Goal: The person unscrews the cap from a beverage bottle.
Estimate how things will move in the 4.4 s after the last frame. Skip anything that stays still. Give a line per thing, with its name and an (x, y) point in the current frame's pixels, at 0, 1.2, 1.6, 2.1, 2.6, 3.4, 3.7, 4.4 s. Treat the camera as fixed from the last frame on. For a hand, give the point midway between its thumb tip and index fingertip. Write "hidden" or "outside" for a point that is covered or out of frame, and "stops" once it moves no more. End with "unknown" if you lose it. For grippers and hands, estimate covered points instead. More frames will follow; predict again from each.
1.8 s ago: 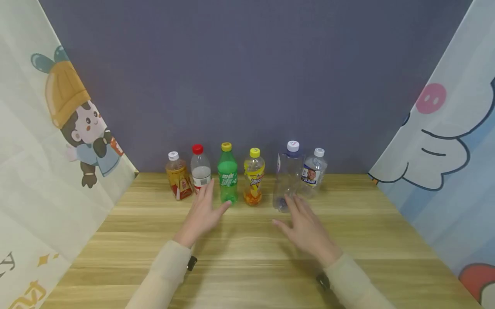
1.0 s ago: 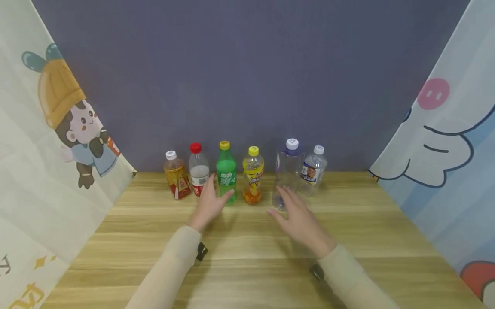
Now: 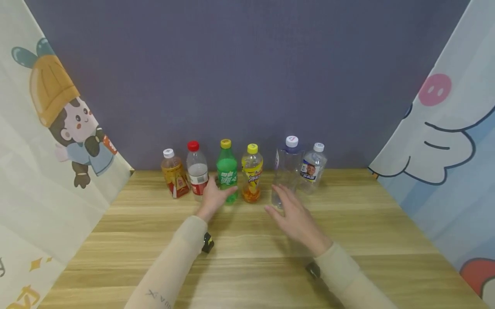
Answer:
green soda bottle: (227, 173) (231, 176) (236, 182) (244, 185) (249, 186) (254, 191) stops
yellow cap of the green soda bottle: (226, 143) (244, 152) (258, 160) (270, 168) (276, 173) (287, 182) hidden hidden
left hand: (229, 181) (229, 190) (231, 192) (235, 195) (236, 194) (239, 198) (240, 198) (240, 203)
right hand: (272, 196) (271, 189) (276, 182) (280, 177) (282, 177) (285, 184) (290, 187) (289, 187)

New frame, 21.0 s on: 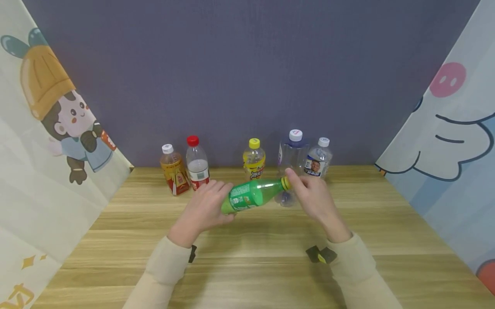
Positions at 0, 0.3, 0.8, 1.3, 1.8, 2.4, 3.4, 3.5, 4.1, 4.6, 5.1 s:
right hand: (296, 186) (293, 185) (289, 184) (288, 183) (288, 179) (293, 186) (289, 185) (288, 185) (287, 183) (296, 183) (294, 185)

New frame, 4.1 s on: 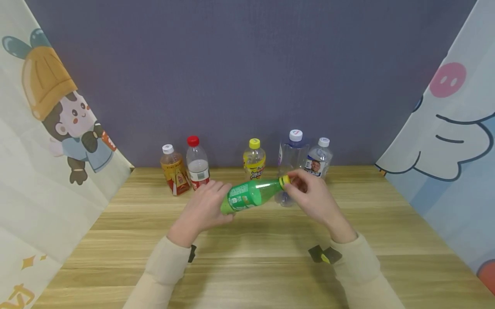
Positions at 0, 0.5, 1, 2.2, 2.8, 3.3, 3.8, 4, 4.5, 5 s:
green soda bottle: (250, 194) (250, 194) (251, 195) (249, 194) (249, 194) (250, 194) (250, 194) (250, 194) (245, 190) (244, 185)
yellow cap of the green soda bottle: (285, 181) (286, 183) (287, 185) (285, 181) (285, 182) (286, 181) (289, 179) (294, 178) (297, 179) (297, 189)
right hand: (287, 183) (295, 183) (294, 185) (290, 183) (287, 180) (287, 181) (291, 181) (295, 180) (296, 181) (300, 191)

